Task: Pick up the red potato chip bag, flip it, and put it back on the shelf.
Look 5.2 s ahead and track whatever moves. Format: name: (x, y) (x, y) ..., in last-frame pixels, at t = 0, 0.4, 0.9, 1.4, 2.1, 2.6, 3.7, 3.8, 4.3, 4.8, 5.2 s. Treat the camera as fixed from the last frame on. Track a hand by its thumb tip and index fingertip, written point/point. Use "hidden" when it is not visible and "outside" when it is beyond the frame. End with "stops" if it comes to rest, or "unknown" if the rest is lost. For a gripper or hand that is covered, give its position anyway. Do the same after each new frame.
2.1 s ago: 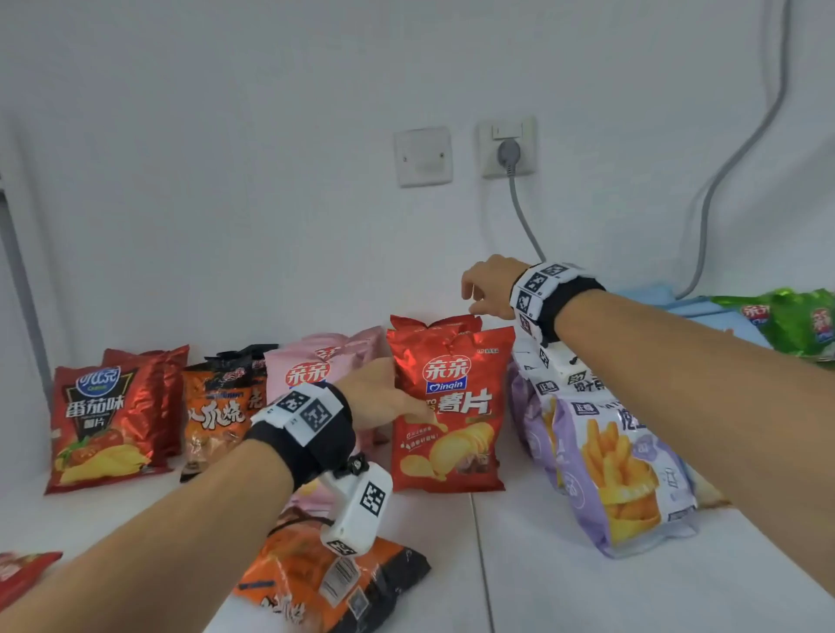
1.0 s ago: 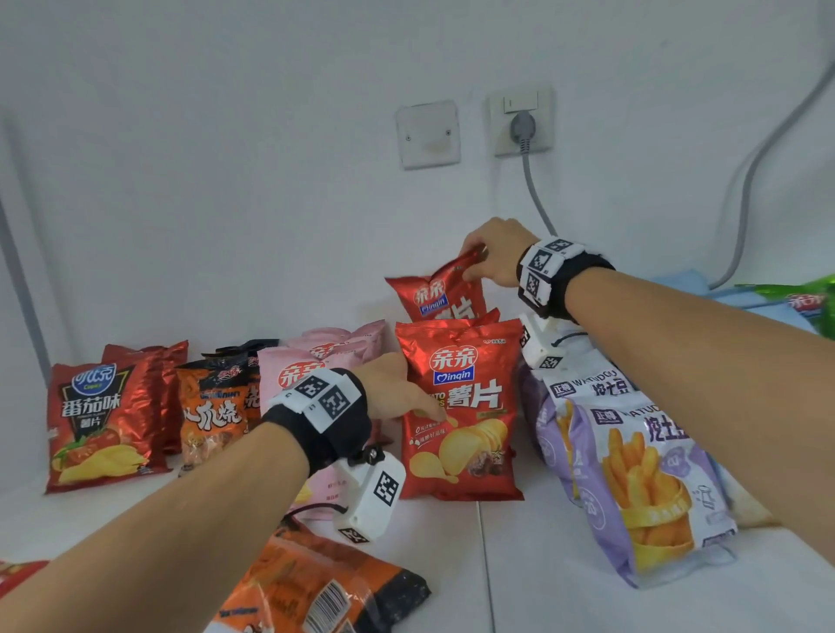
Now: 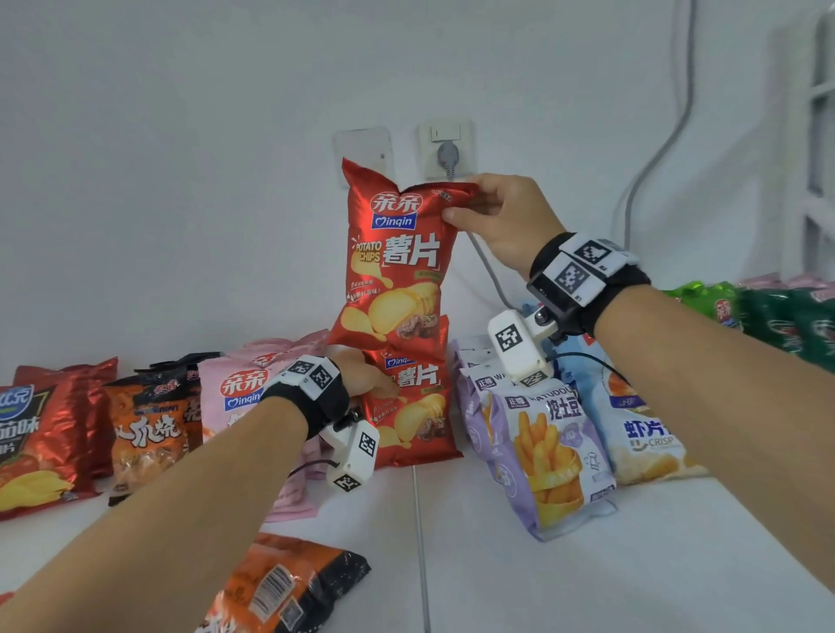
red potato chip bag: (398, 265) (425, 265) (456, 382) (538, 388) (535, 382) (541, 385) (528, 376) (534, 381) (529, 374) (540, 381) (551, 378)
red potato chip bag: (410, 398) (435, 446) stops
left hand: (402, 389)/(391, 377) (327, 306)/(337, 301) (487, 371)/(453, 339) (538, 373)/(475, 344) (534, 392)/(479, 358) (527, 402)/(482, 369) (484, 367)/(456, 351) (487, 368)/(464, 358) (502, 375)/(471, 355) (508, 382)/(464, 356) (516, 390)/(474, 358)
right hand: (450, 215)/(447, 194) (490, 207)/(487, 192) (522, 288)/(518, 271) (556, 366)/(529, 352) (543, 393)/(517, 368) (549, 397)/(517, 371) (559, 383)/(532, 358) (557, 387)/(527, 365) (562, 385)/(525, 359) (555, 408)/(524, 363) (553, 402)/(520, 367)

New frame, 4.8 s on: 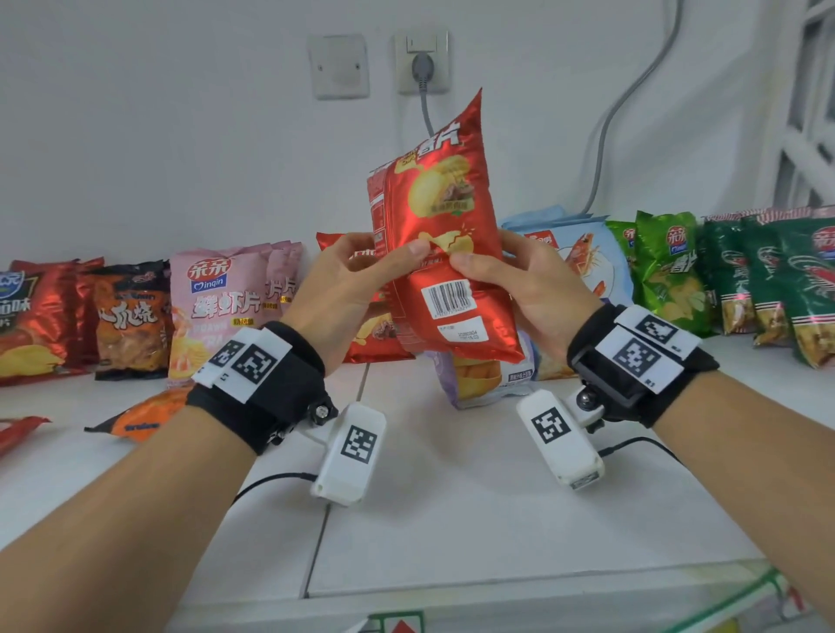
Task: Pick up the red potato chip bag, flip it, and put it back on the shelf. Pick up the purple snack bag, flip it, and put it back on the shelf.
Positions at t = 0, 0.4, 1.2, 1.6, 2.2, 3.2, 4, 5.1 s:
red potato chip bag: (440, 235) (444, 226) (445, 218) (437, 215) (432, 257) (457, 217) (357, 231) (368, 316)
purple and white snack bag: (485, 368) (485, 368) (485, 368) (485, 368) (485, 368) (485, 368) (480, 344) (462, 298)
left hand: (417, 241)/(396, 236) (415, 238)/(401, 234) (415, 230)/(422, 239) (404, 231)/(405, 240) (409, 230)/(428, 241) (425, 281)/(408, 217) (352, 238)/(337, 235) (362, 311)/(342, 310)
right hand: (449, 257)/(450, 245) (448, 252)/(444, 246) (470, 236)/(460, 240) (474, 238)/(452, 245) (471, 232)/(447, 260) (461, 271)/(483, 223) (475, 311)/(509, 298) (472, 285)/(481, 270)

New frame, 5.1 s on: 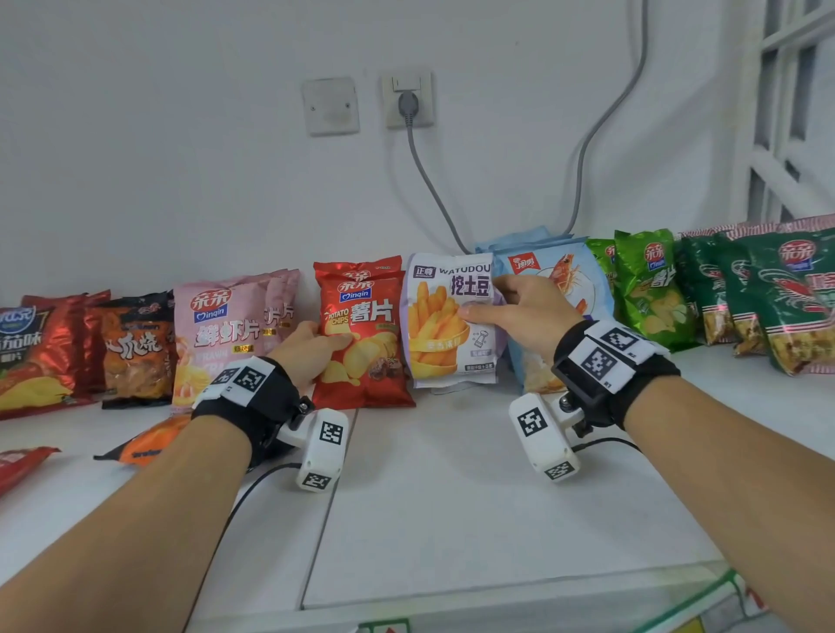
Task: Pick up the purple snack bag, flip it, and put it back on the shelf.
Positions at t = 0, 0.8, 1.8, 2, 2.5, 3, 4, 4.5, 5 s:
purple and white snack bag: (449, 320) (442, 304) (421, 271) (427, 278) (413, 274) (415, 282) (428, 270) (422, 268) (422, 285)
left hand: (355, 334)/(338, 334) (427, 299)/(400, 288) (402, 291)/(385, 281) (400, 279)/(418, 287) (392, 281)/(404, 288) (411, 295)/(407, 273) (394, 282)/(381, 284) (406, 283)/(401, 280) (419, 286)/(411, 286)
right hand: (457, 308)/(465, 294) (454, 284)/(455, 273) (459, 271)/(443, 277) (442, 283)/(440, 288) (449, 275)/(440, 265) (440, 287)/(451, 266) (448, 279)/(447, 274) (460, 262)/(441, 267) (435, 277)/(435, 273)

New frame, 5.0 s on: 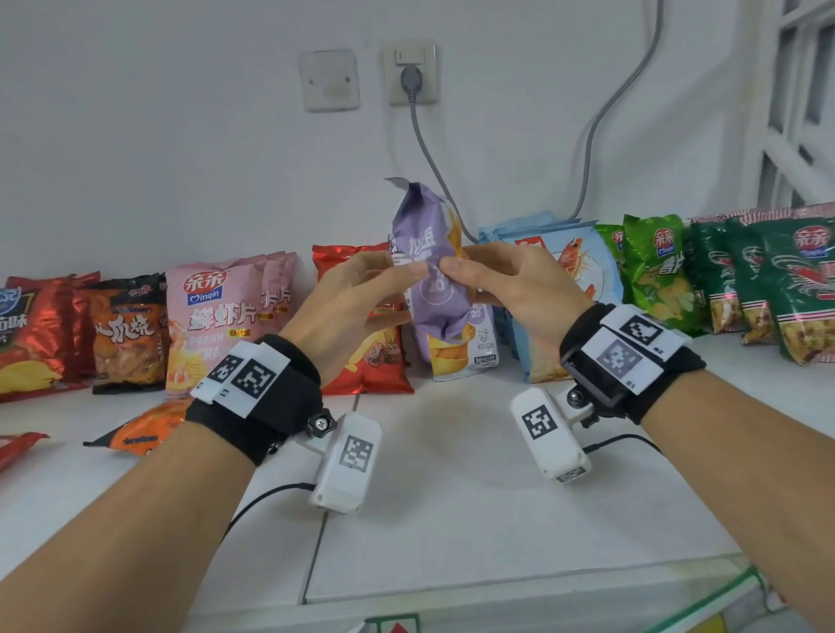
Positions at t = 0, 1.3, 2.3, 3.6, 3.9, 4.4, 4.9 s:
purple and white snack bag: (431, 265) (432, 293) (438, 268) (611, 193) (617, 193) (575, 217) (457, 310)
purple and white snack bag: (461, 345) (461, 345) (461, 345) (470, 327) (482, 324) (440, 266) (370, 243)
left hand: (426, 267)/(417, 268) (401, 263)/(413, 301) (411, 305)/(392, 253) (470, 338)/(449, 329) (500, 336)/(448, 318) (449, 266)/(403, 266) (370, 250)/(363, 244)
right hand: (443, 257)/(442, 254) (456, 257)/(450, 288) (459, 293)/(466, 243) (569, 221)/(578, 207) (572, 221)/(583, 207) (550, 239)/(557, 230) (453, 307)/(462, 300)

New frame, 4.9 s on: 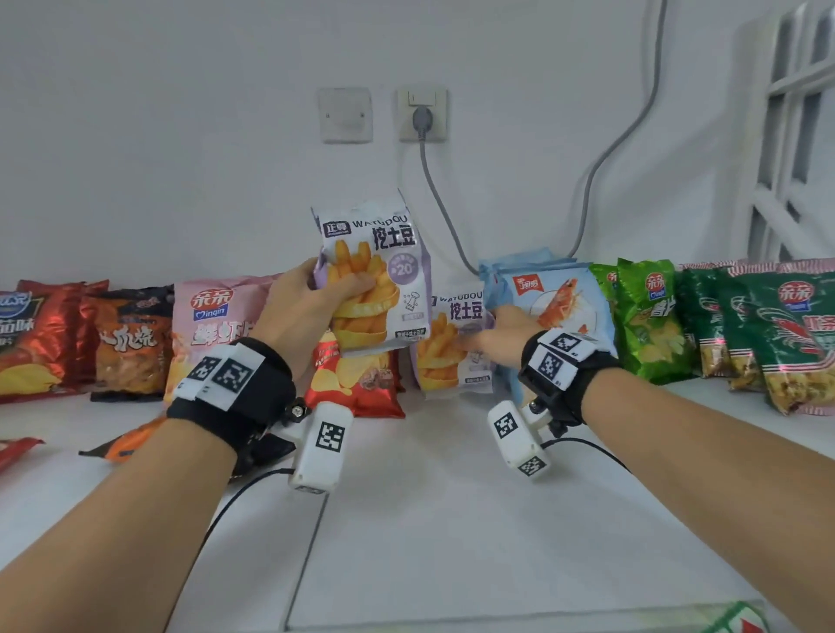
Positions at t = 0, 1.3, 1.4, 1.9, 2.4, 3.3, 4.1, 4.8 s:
purple and white snack bag: (453, 342) (455, 413) stops
purple and white snack bag: (373, 277) (432, 315) (435, 310) (438, 300) (440, 298) (438, 303) (436, 313) (432, 293)
left hand: (373, 282)/(367, 274) (423, 316)/(419, 300) (427, 318)/(412, 299) (415, 311)/(405, 304) (425, 314)/(403, 294) (428, 310)/(429, 298) (421, 315)/(422, 306) (396, 292)/(395, 301)
right hand: (449, 338)/(458, 331) (461, 312)/(447, 311) (463, 307)/(454, 305) (468, 303)/(449, 302) (472, 304)/(455, 309) (452, 317)/(449, 300) (454, 320)/(450, 300) (466, 297)/(458, 301)

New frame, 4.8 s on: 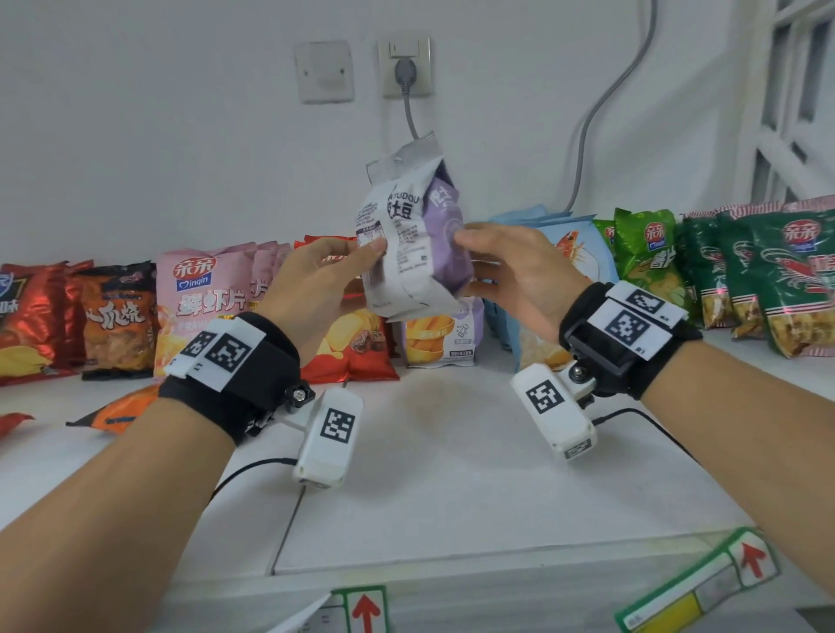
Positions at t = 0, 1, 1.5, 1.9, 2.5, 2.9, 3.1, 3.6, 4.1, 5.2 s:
purple and white snack bag: (414, 235) (425, 244) (428, 243) (430, 271) (428, 269) (434, 257) (436, 250) (413, 260) (439, 320) (450, 320)
left hand: (379, 242)/(379, 254) (401, 249)/(420, 255) (401, 249)/(411, 261) (401, 249)/(403, 294) (408, 267)/(410, 282) (408, 290)/(390, 227) (405, 285)/(387, 216) (401, 287)/(409, 238) (428, 334)/(429, 287) (439, 330)/(444, 304)
right hand: (452, 242)/(444, 247) (442, 252)/(435, 256) (442, 254)/(436, 256) (445, 239)/(432, 265) (442, 266)/(439, 275) (445, 292)/(456, 234) (444, 285)/(459, 231) (439, 261)/(448, 232) (440, 231)/(441, 220) (436, 254)/(438, 248)

